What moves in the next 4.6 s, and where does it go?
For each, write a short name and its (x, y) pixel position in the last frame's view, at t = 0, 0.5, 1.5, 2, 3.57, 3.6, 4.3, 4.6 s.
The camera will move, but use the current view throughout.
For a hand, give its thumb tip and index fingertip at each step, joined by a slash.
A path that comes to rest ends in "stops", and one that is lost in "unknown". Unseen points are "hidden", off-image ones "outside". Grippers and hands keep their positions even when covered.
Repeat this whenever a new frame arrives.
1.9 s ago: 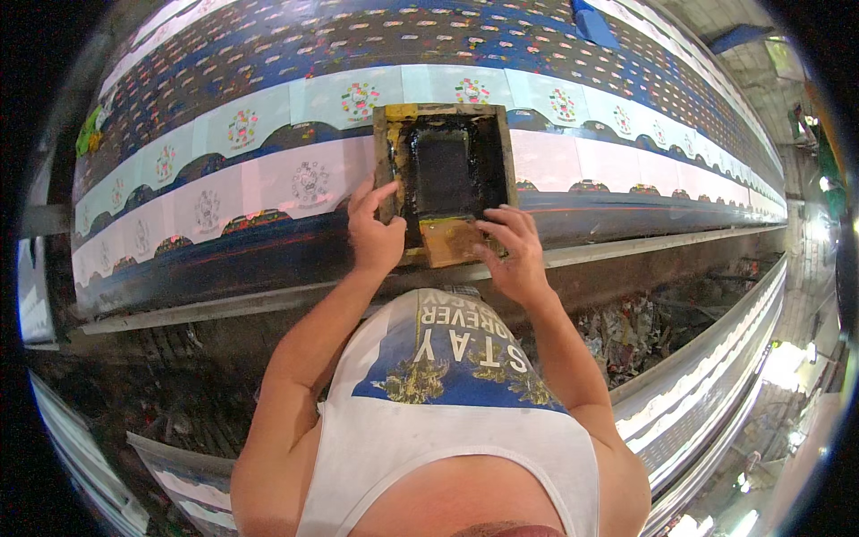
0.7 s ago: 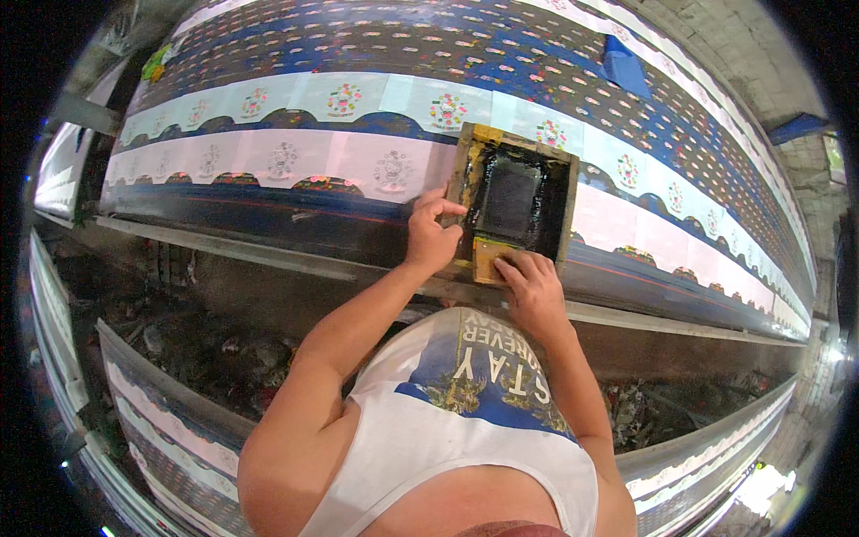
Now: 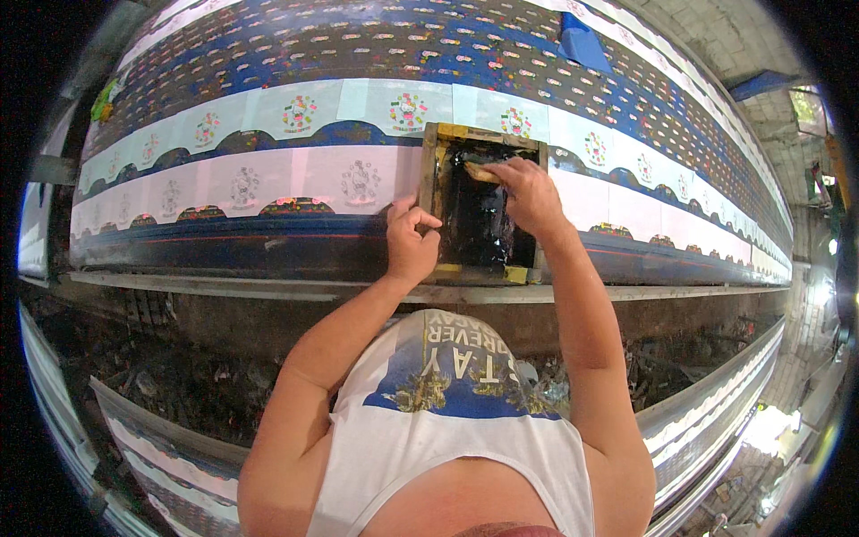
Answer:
wooden screen printing frame: (483, 201) (481, 199) (573, 211) (571, 212) (570, 217) (569, 218) (632, 225) (639, 226)
small wooden squeegee: (487, 173) (479, 256) (570, 266) (577, 266) (573, 267) (573, 270) (628, 269) (635, 269)
left hand: (431, 231)/(434, 226) (431, 230)/(433, 225) (525, 234)/(531, 230) (525, 236)/(527, 229) (526, 239)/(531, 236) (525, 241)/(530, 236) (595, 243)/(603, 243) (601, 246)/(606, 244)
right hand: (515, 188)/(490, 167) (498, 275)/(481, 253) (600, 278)/(605, 262) (581, 288)/(584, 268) (581, 285)/(576, 265) (578, 290)/(575, 270) (647, 274)/(655, 261) (652, 278)/(658, 266)

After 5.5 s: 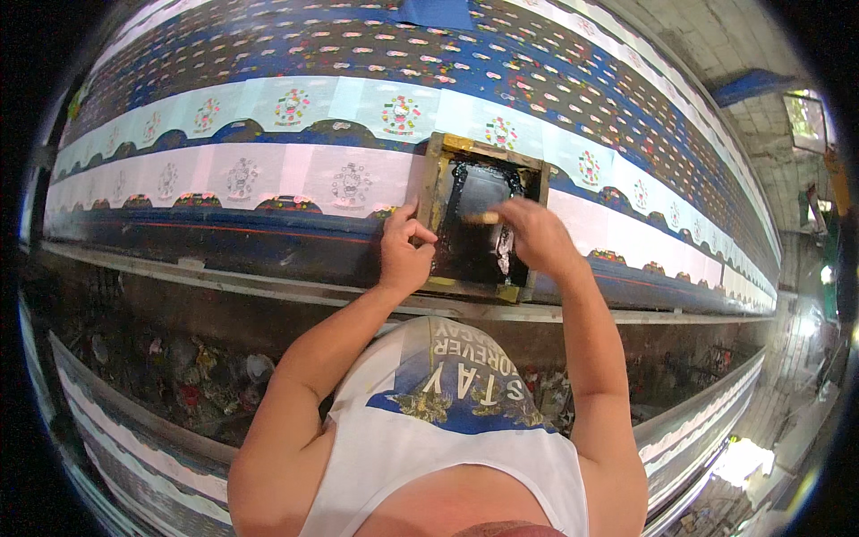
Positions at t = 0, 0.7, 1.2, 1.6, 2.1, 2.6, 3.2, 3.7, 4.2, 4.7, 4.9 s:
wooden screen printing frame: (481, 215) (480, 213) (478, 218) (517, 223) (580, 238) (576, 235) (577, 237) (576, 235) (596, 241) (635, 253) (633, 251)
small wooden squeegee: (486, 217) (476, 239) (470, 277) (509, 286) (572, 290) (576, 288) (587, 208) (575, 280) (586, 292) (627, 295) (635, 295)
left hand: (425, 244)/(427, 242) (422, 242)/(426, 242) (422, 241)/(424, 240) (462, 249)/(467, 249) (533, 259)/(539, 258) (531, 256)/(534, 256) (536, 257)/(540, 255) (534, 257)/(542, 245) (551, 261)/(561, 255) (600, 270)/(608, 266) (602, 268)/(607, 266)
right hand: (520, 228)/(497, 210) (499, 258)/(477, 235) (483, 299)/(479, 275) (544, 293)/(553, 276) (595, 298)/(598, 286) (585, 303)/(576, 286) (603, 222)/(588, 201) (588, 297)/(577, 275) (612, 298)/(618, 284) (645, 305)/(648, 294) (636, 314)/(644, 299)

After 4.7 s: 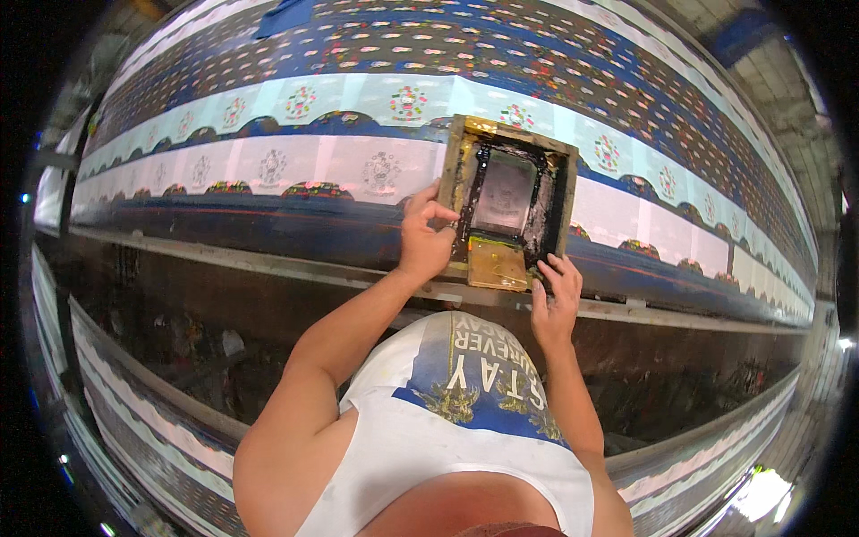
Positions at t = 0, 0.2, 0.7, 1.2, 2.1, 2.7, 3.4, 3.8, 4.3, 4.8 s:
wooden screen printing frame: (506, 201) (507, 200) (511, 200) (507, 204) (504, 204) (592, 221) (605, 225) stops
small wooden squeegee: (497, 263) (498, 262) (514, 217) (512, 181) (498, 264) (582, 277) (605, 277) (616, 201) (610, 227) (602, 281)
left hand: (448, 228)/(454, 220) (452, 225)/(455, 221) (454, 217)/(452, 190) (450, 214)/(449, 189) (449, 228)/(456, 204) (538, 243)/(548, 231) (559, 246)/(565, 235) (559, 247)/(565, 237) (557, 247)/(561, 244) (557, 245)/(561, 242)
right hand: (539, 282)/(542, 265) (506, 292)/(512, 268) (543, 227)/(521, 211) (536, 196)/(509, 175) (528, 272)/(540, 249) (615, 289)/(624, 272) (614, 295)/(608, 275) (637, 212)/(619, 197) (624, 242)/(608, 221) (606, 301)/(600, 277)

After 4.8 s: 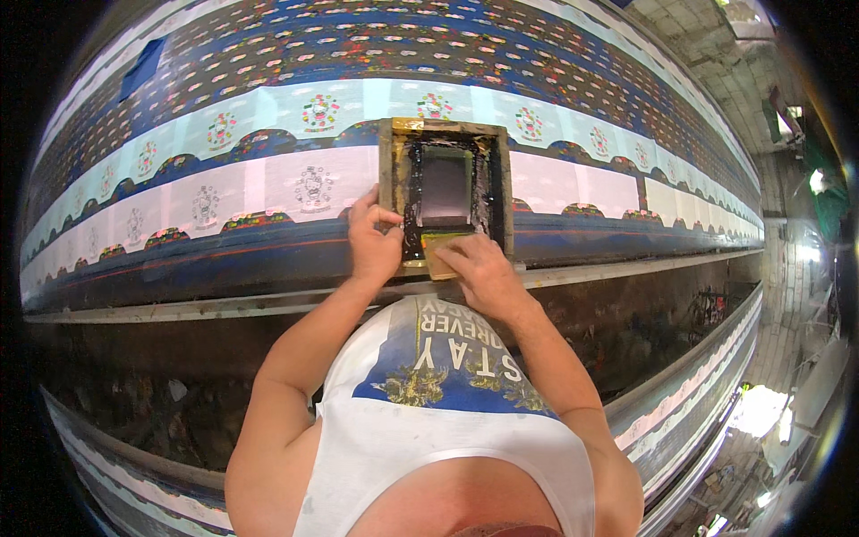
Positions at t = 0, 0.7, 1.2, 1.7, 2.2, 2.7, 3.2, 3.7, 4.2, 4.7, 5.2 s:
wooden screen printing frame: (444, 195) (528, 193) (545, 195) (546, 193) (544, 195) (544, 196) (571, 198) (614, 202) (612, 201) stops
small wooden squeegee: (448, 255) (533, 249) (552, 247) (561, 214) (547, 169) (548, 244) (571, 250) (614, 246) (620, 244) (626, 230) (615, 180)
left hand: (395, 227)/(395, 222) (480, 223)/(485, 219) (501, 221)/(506, 217) (504, 220)/(507, 219) (505, 222)/(508, 222) (505, 222)/(509, 217) (531, 225)/(538, 223) (585, 224)/(591, 222) (582, 223)/(588, 221) (583, 222)/(587, 221) (576, 224)/(581, 225)
right hand: (461, 276)/(443, 251) (563, 261)/(567, 241) (564, 272)/(565, 254) (584, 218)/(567, 206) (569, 179)/(550, 163) (564, 261)/(550, 241) (601, 253)/(604, 237) (637, 253)/(638, 240) (629, 258)/(630, 247) (641, 231)/(630, 225) (627, 189)/(615, 177)

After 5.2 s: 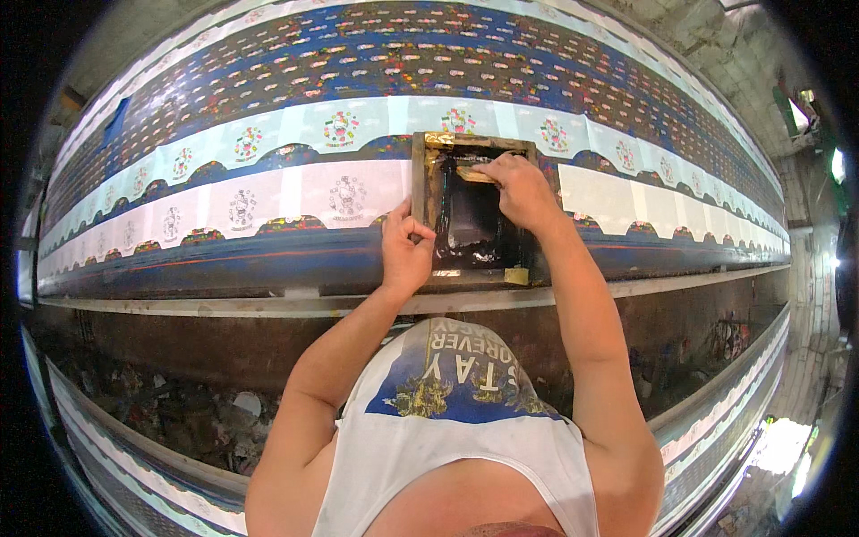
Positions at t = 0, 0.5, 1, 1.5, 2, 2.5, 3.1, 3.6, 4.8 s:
wooden screen printing frame: (475, 208) (475, 206) (477, 207) (578, 210) (619, 211) (655, 162) (609, 215) (611, 214) (602, 220)
small wooden squeegee: (481, 173) (476, 258) (479, 265) (578, 267) (618, 266) (649, 214) (611, 264) (614, 262) (612, 187)
left hand: (426, 238)/(427, 239) (426, 238)/(426, 234) (415, 239)/(422, 220) (527, 241)/(535, 234) (577, 240)/(588, 238) (600, 178)/(607, 170) (564, 240)/(570, 234) (570, 239)/(573, 234) (568, 245)/(570, 243)
right hand: (504, 184)/(479, 168) (495, 273)/(475, 256) (527, 270)/(536, 249) (609, 283)/(614, 264) (640, 284)/(644, 266) (680, 240)/(683, 219) (643, 281)/(642, 263) (644, 274)/(646, 261) (629, 198)/(613, 185)

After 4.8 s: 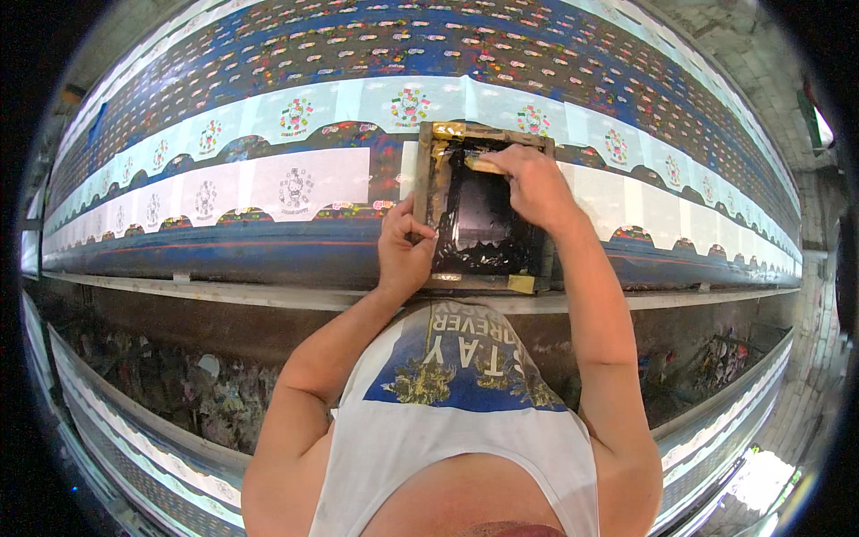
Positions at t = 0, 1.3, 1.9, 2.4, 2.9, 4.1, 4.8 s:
wooden screen printing frame: (483, 207) (248, 165) (326, 181) (538, 190) (593, 212) stops
small wooden squeegee: (489, 162) (264, 217) (344, 258) (541, 260) (591, 267) (606, 173) (597, 263)
left hand: (431, 237)/(427, 235) (222, 248)/(204, 248) (279, 257)/(262, 254) (475, 232)/(473, 223) (548, 240)/(554, 235) (548, 233)/(551, 206) (550, 238)/(553, 208)
right hand: (517, 176)/(489, 159) (554, 270)/(554, 257) (459, 299)/(449, 278) (588, 269)/(596, 242) (629, 274)/(632, 256) (626, 187)/(607, 170) (606, 282)/(596, 260)

